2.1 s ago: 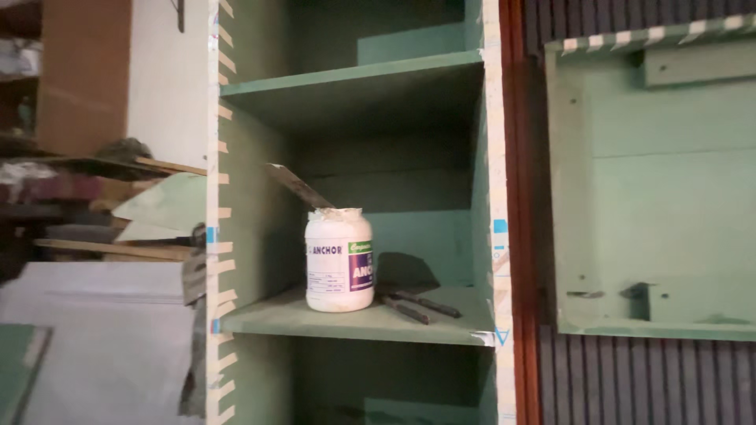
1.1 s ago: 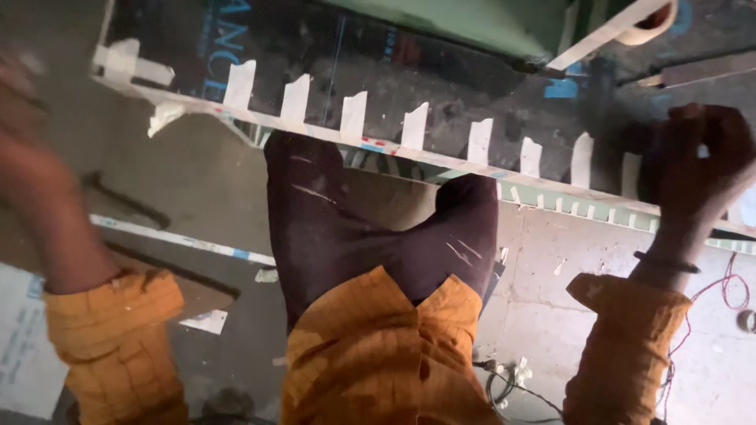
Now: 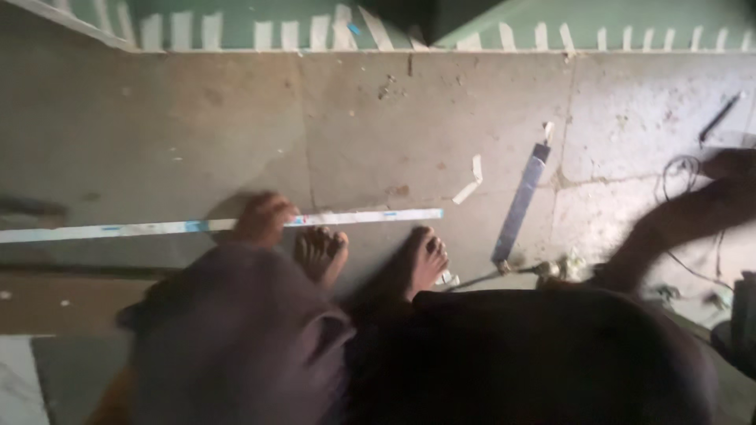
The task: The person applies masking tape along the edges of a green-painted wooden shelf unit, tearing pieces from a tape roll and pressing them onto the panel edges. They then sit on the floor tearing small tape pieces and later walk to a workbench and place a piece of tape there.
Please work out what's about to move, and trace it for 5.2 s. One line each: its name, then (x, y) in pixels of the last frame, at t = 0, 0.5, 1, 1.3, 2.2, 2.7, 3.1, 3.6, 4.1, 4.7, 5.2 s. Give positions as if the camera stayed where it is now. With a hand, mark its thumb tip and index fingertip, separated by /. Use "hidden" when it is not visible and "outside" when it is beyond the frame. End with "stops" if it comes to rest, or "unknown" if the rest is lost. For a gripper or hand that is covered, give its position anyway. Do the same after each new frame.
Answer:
long white edge-banding strip with blue markings: (189, 227) (220, 224) (301, 185) (395, 184) (490, 168) (528, 127) (482, 128) (466, 135) (264, 165) (255, 180) (256, 179)
left hand: (306, 206)/(311, 195) (324, 200)/(335, 174) (286, 184)/(285, 172) (396, 176)/(400, 162) (370, 147)/(358, 108) (504, 122)/outside (373, 43)/outside (338, 45)/outside (357, 226)/(350, 190) (336, 170)/(338, 140) (405, 174)/(415, 150)
right hand: (679, 184)/(673, 164) (437, 206)/(446, 193) (562, 157)/(570, 143) (385, 180)/(386, 153) (483, 157)/(477, 121) (506, 109)/(523, 79) (482, 130)/(491, 116) (467, 144)/(469, 132) (527, 187)/(523, 174) (513, 171)/(509, 160) (494, 170)/(496, 157)

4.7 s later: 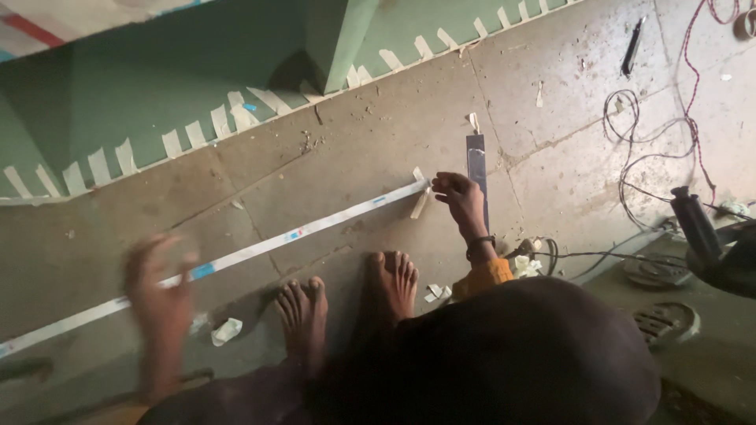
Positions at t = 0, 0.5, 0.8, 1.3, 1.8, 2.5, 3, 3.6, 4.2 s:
long white edge-banding strip with blue markings: (203, 270) (197, 270) (185, 276) (153, 286) (132, 286) (104, 337) (112, 337) (117, 334) (113, 322)
left hand: (251, 239)/(240, 214) (322, 217)/(321, 193) (342, 211)/(342, 183) (366, 196)/(369, 182) (373, 210)/(372, 205) (360, 213)/(360, 209) (357, 214)/(355, 204) (362, 220)/(359, 213) (361, 204)/(354, 198)
right hand: (440, 172)/(434, 164) (420, 178)/(418, 166) (410, 172)/(409, 168) (378, 188)/(375, 170) (386, 198)/(383, 192) (381, 209)/(377, 206) (397, 193)/(395, 184) (387, 195)/(396, 187) (408, 187)/(390, 180)

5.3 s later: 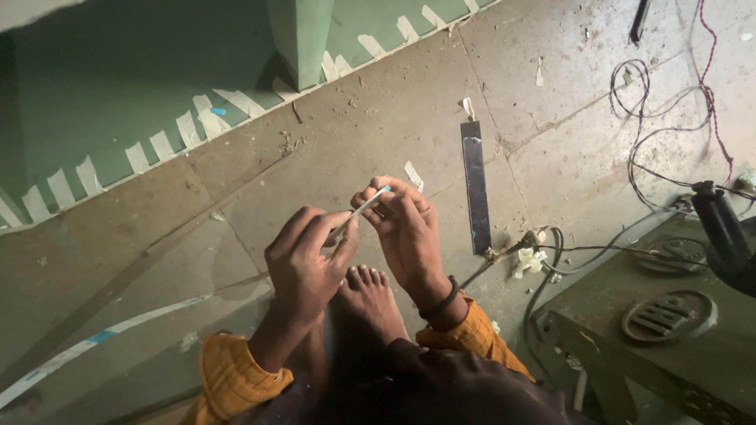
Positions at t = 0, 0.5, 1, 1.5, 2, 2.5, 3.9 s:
long white edge-banding strip with blue markings: (104, 335) (103, 342) (102, 341) (93, 353) (87, 344) (76, 358) hidden
right hand: (393, 194)/(375, 184) (396, 194)/(374, 184) (396, 194)/(378, 180) (387, 191)/(399, 190) (373, 220)/(378, 218) (401, 191)/(388, 188) (489, 172)/(475, 193)

